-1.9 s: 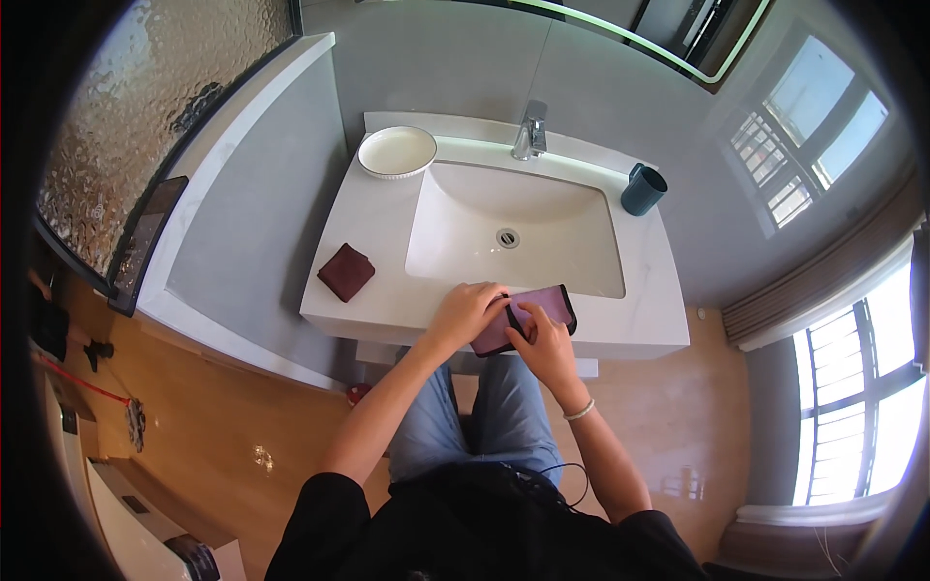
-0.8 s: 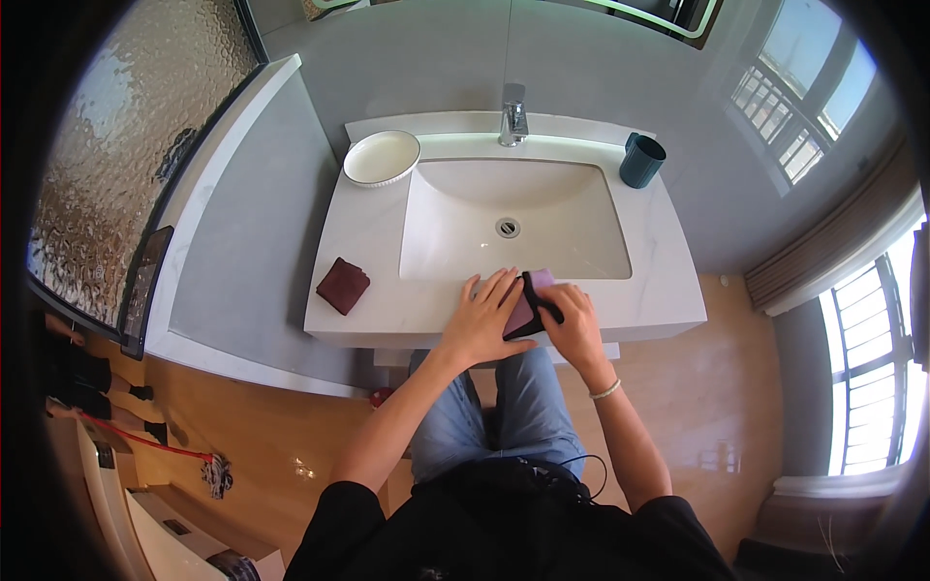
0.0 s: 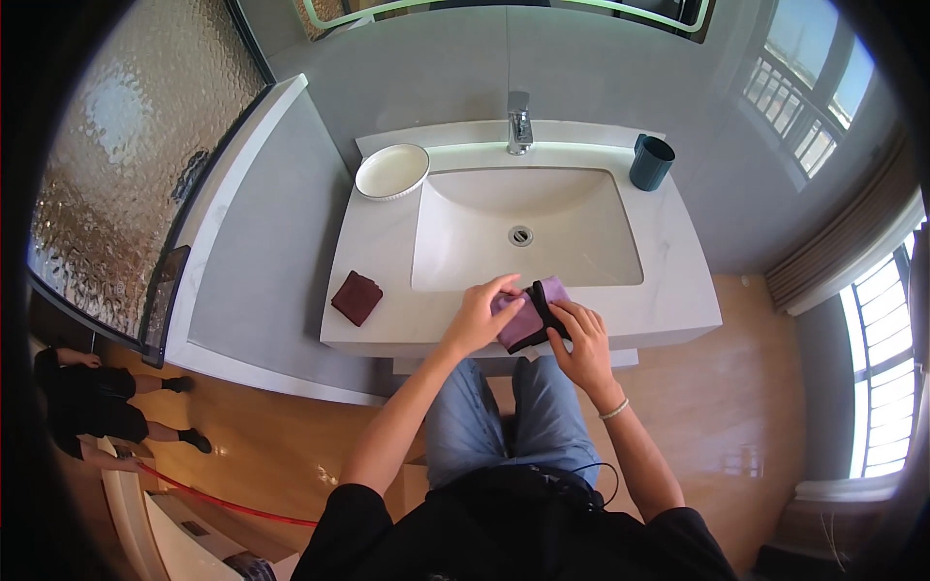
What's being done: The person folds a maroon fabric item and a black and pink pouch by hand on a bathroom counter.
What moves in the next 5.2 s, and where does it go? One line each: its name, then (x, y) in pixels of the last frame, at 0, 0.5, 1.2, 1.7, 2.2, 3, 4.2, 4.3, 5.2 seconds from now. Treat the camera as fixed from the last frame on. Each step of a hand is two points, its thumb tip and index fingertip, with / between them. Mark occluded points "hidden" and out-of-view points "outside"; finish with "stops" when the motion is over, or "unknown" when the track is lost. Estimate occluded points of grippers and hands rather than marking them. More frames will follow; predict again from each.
pink and black cloth pouch: (529, 315) (529, 315) (530, 312) (530, 317) (529, 318) (514, 319) (567, 227) (564, 229) (392, 238)
left hand: (519, 300)/(518, 276) (517, 301)/(522, 288) (519, 299)/(519, 283) (515, 330)/(515, 308) (519, 332)/(509, 302) (493, 317)/(479, 294) (554, 199)/(573, 208) (562, 212)/(565, 209) (374, 371)/(384, 364)
right hand: (552, 330)/(555, 307) (542, 336)/(554, 307) (529, 332)/(542, 322) (552, 327)/(558, 317) (549, 336)/(550, 321) (531, 307)/(545, 277) (583, 263)/(575, 246) (580, 260)/(576, 233) (412, 218)/(408, 225)

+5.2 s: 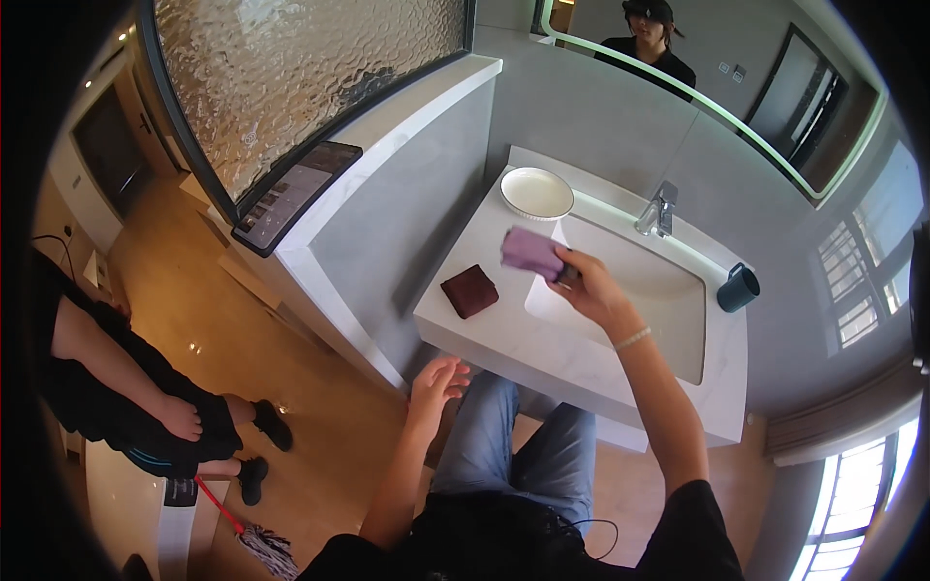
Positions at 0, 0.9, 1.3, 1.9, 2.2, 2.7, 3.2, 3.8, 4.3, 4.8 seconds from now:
maroon cloth: (469, 290) (516, 297) (638, 398) (699, 376) (724, 358) (708, 354) (701, 353) (696, 364) (631, 318) (664, 298)
left hand: (450, 363)/(458, 360) (520, 300)/(522, 284) (639, 413)/(653, 370) (645, 409)/(645, 364) (728, 344)/(728, 325) (690, 265)/(704, 268) (669, 301)/(666, 266) (655, 306)/(644, 281) (607, 266)/(601, 254) (616, 249)/(609, 230)
right hand: (561, 247)/(549, 251) (578, 443)/(574, 440) (650, 429)/(656, 391) (732, 380)/(744, 360) (725, 354)/(747, 331) (783, 328)/(790, 307) (820, 326)/(823, 303) (797, 377)/(803, 365) (715, 304)/(718, 289) (768, 311)/(770, 291)

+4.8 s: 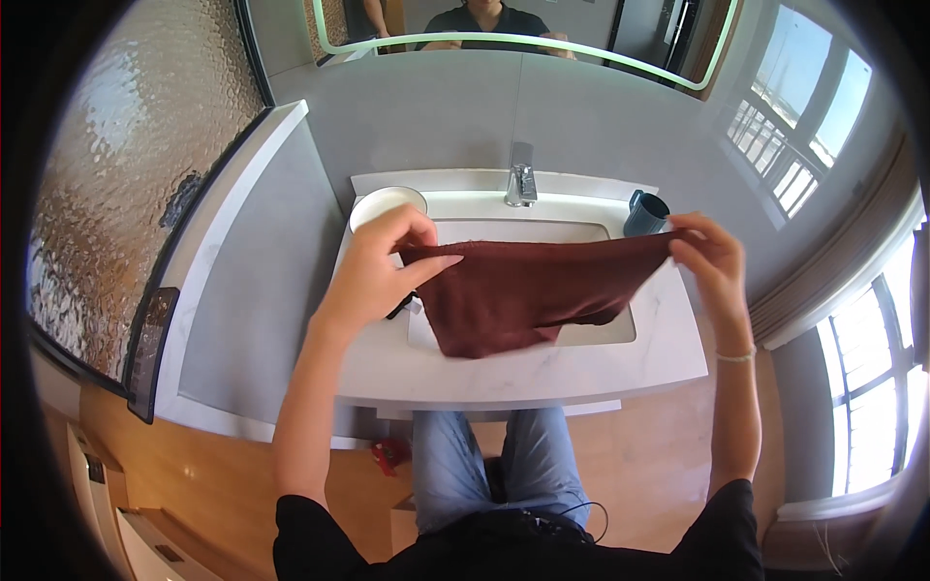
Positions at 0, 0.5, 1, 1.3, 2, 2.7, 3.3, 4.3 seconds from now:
maroon cloth: (523, 290) (527, 346) (509, 323) (509, 345) (517, 371) (514, 365) (529, 358) (539, 403)
left hand: (445, 260)/(425, 246) (414, 263)/(384, 246) (446, 251)/(433, 246) (455, 311)/(448, 302) (438, 354)/(436, 346) (442, 384)/(449, 378) (468, 332)/(453, 322) (436, 354)/(431, 345)
right hand: (673, 243)/(668, 218) (725, 262)/(722, 237) (619, 247)/(616, 243) (623, 298)/(622, 294) (605, 346)/(607, 341) (594, 383)/(594, 377) (590, 387)/(591, 383) (662, 344)/(652, 342)

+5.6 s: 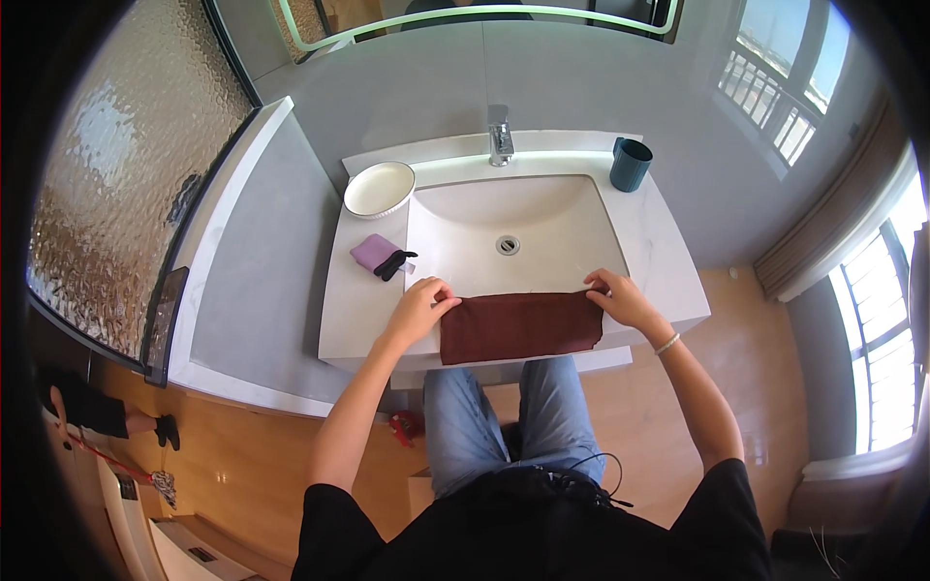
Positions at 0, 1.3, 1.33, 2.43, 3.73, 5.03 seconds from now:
maroon cloth: (520, 325) (512, 317) (512, 317) (489, 328) (489, 328) (509, 324)
left hand: (458, 302)/(447, 298) (443, 341)/(439, 336) (442, 340)/(438, 335) (444, 355)/(447, 345) (433, 328)/(414, 327) (490, 313)/(480, 309)
right hand: (591, 292)/(590, 286) (592, 338)/(590, 333) (591, 338)/(590, 333) (536, 330)/(528, 320) (539, 337)/(541, 329) (537, 342)/(541, 333)

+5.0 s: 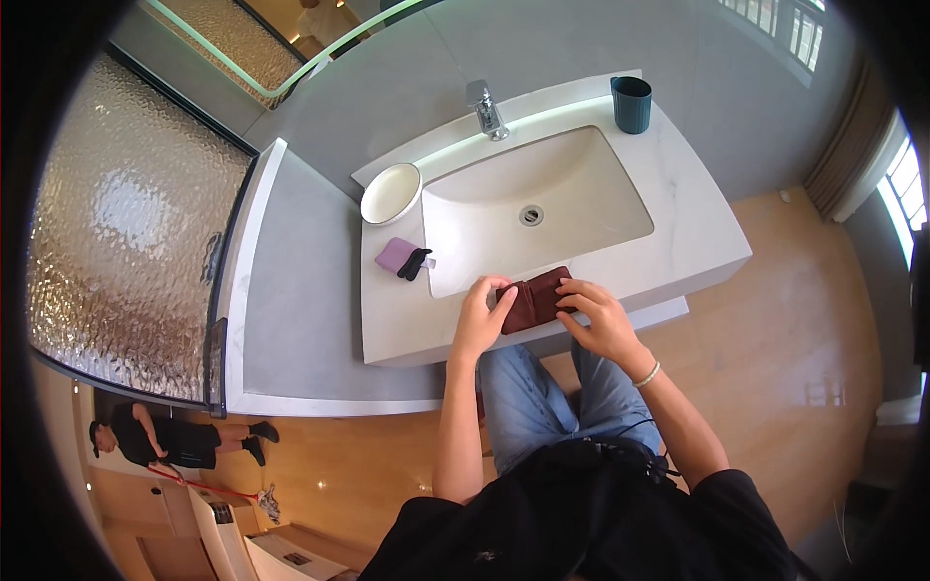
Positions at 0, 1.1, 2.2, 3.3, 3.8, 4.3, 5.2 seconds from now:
maroon cloth: (533, 299) (545, 301) (536, 299) (536, 300) (537, 299) (517, 308) (536, 320)
left hand: (513, 291)/(504, 289) (520, 286)/(514, 282) (531, 317)/(515, 298) (516, 313)/(494, 293) (518, 318)/(520, 340) (497, 314)/(486, 304) (521, 334)/(516, 311)
right hand: (563, 314)/(565, 304) (563, 267)/(546, 261) (569, 300)/(560, 279) (557, 323)/(558, 268) (547, 282)/(552, 265) (531, 283)/(536, 281) (540, 329)/(536, 331)

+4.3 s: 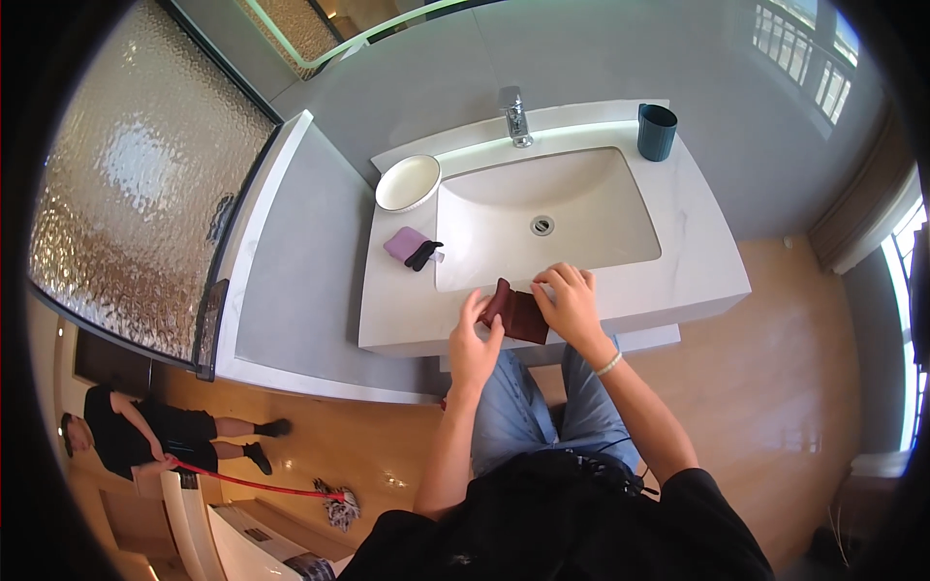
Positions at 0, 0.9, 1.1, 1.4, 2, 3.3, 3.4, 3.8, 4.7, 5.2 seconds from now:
maroon cloth: (519, 312) (536, 327) (523, 338) (528, 324) (528, 337) (529, 308) (527, 308) (514, 310) (436, 330) (412, 387)
left hand: (499, 315)/(489, 303) (520, 338)/(519, 314) (517, 339)/(518, 314) (526, 329)/(524, 308) (528, 350)/(529, 323) (548, 313)/(536, 278) (547, 314)/(536, 277) (525, 328)/(504, 274) (392, 337)/(441, 294) (394, 384)/(406, 360)
right hand: (536, 290)/(541, 288) (539, 335)/(534, 337) (532, 354)/(529, 334) (534, 331)/(538, 306) (531, 348)/(536, 327) (569, 390)/(573, 389) (576, 394)/(579, 393) (585, 402)/(588, 403) (591, 396)/(596, 397) (597, 395)/(602, 396)

